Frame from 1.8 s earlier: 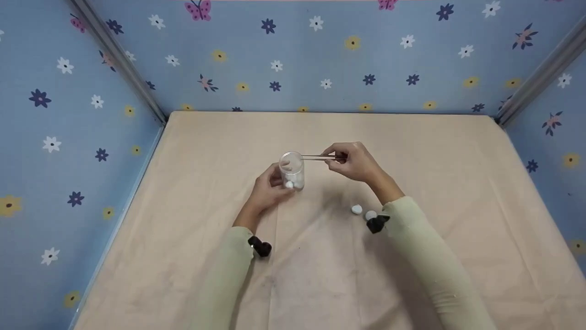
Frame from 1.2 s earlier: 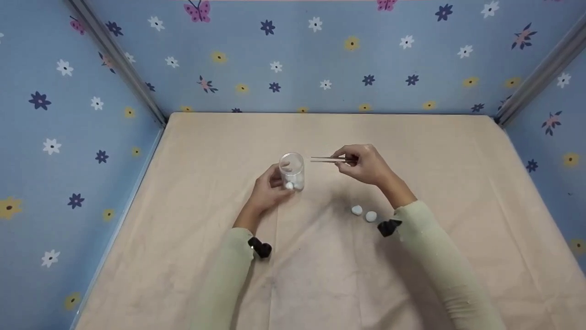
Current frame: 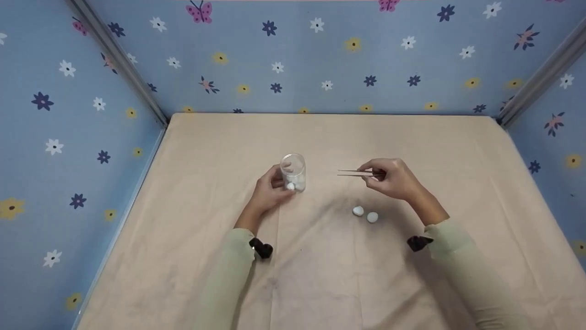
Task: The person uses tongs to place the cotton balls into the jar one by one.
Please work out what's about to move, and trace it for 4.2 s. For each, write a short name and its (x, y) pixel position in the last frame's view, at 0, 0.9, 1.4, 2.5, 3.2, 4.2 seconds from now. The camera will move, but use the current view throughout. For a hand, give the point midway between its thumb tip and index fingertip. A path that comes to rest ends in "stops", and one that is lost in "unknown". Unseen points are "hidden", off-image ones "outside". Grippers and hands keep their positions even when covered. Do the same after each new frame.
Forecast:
metal tweezers: (361, 173) (374, 191) (377, 199) (377, 205) (377, 204) (384, 183)
white cotton ball: (358, 211) (358, 211) (358, 211) (358, 211) (358, 212) (362, 185)
right hand: (356, 171) (370, 188) (373, 197) (374, 204) (375, 202) (379, 181)

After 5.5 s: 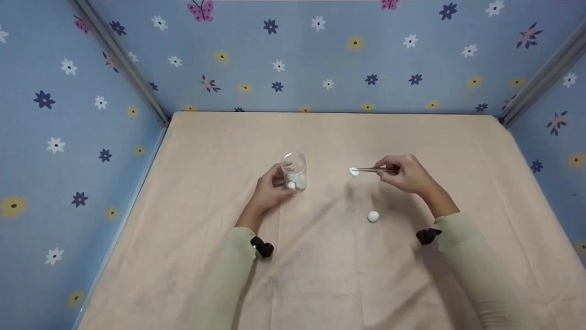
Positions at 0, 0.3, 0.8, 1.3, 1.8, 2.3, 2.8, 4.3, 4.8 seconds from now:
metal tweezers: (375, 170) (371, 166) (358, 160) (345, 154) (332, 151) (321, 152) (318, 153) (335, 156) (346, 160)
white cotton ball: (353, 171) (349, 168) (337, 161) (323, 156) (310, 153) (298, 154) (296, 155) hidden hidden
right hand: (370, 168) (366, 165) (352, 158) (340, 153) (326, 150) (315, 151) (312, 151) (330, 154) (339, 158)

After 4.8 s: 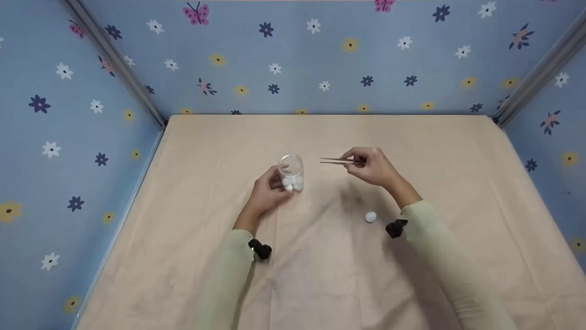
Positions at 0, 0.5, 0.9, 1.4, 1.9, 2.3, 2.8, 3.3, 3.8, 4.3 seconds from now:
metal tweezers: (342, 161) (357, 169) (369, 174) (383, 179) (392, 186) (391, 196) (391, 206) stops
right hand: (336, 159) (352, 167) (363, 172) (378, 177) (387, 184) (386, 195) (386, 205) stops

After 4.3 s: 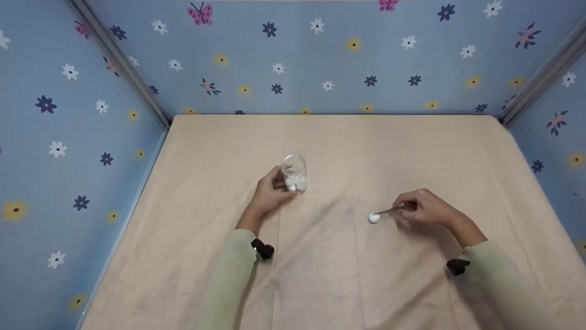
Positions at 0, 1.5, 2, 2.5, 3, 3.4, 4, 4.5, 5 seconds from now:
metal tweezers: (394, 210) (401, 182) (403, 173) (393, 168) (380, 166) (374, 160) (362, 153) (350, 150) (341, 149)
white cotton ball: (374, 218) (377, 184) (378, 171) (369, 165) (357, 163) (351, 159) (339, 150) (327, 147) (318, 148)
right hand: (390, 208) (394, 180) (398, 171) (388, 166) (376, 164) (368, 159) (356, 151) (345, 148) (335, 147)

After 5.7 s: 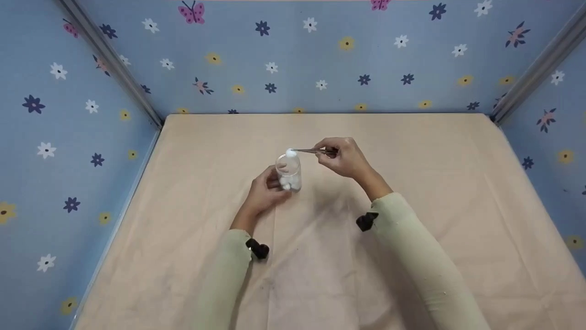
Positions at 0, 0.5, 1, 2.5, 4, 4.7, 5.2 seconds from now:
metal tweezers: (314, 151) (311, 155) (311, 156) (325, 159) (362, 155) (371, 157) (371, 164)
right hand: (309, 149) (307, 152) (307, 154) (321, 157) (355, 153) (360, 154) (360, 159)

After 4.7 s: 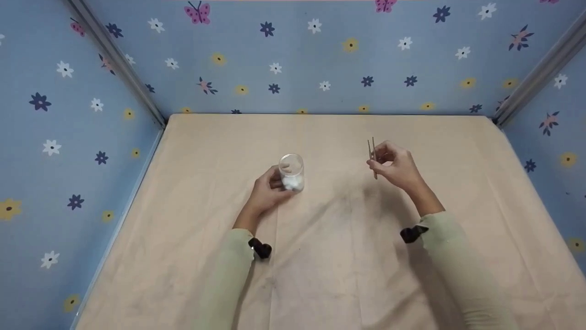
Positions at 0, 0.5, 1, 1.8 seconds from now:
metal tweezers: (374, 158) (373, 165) (374, 177) (377, 188)
right hand: (363, 155) (363, 160) (364, 171) (367, 179)

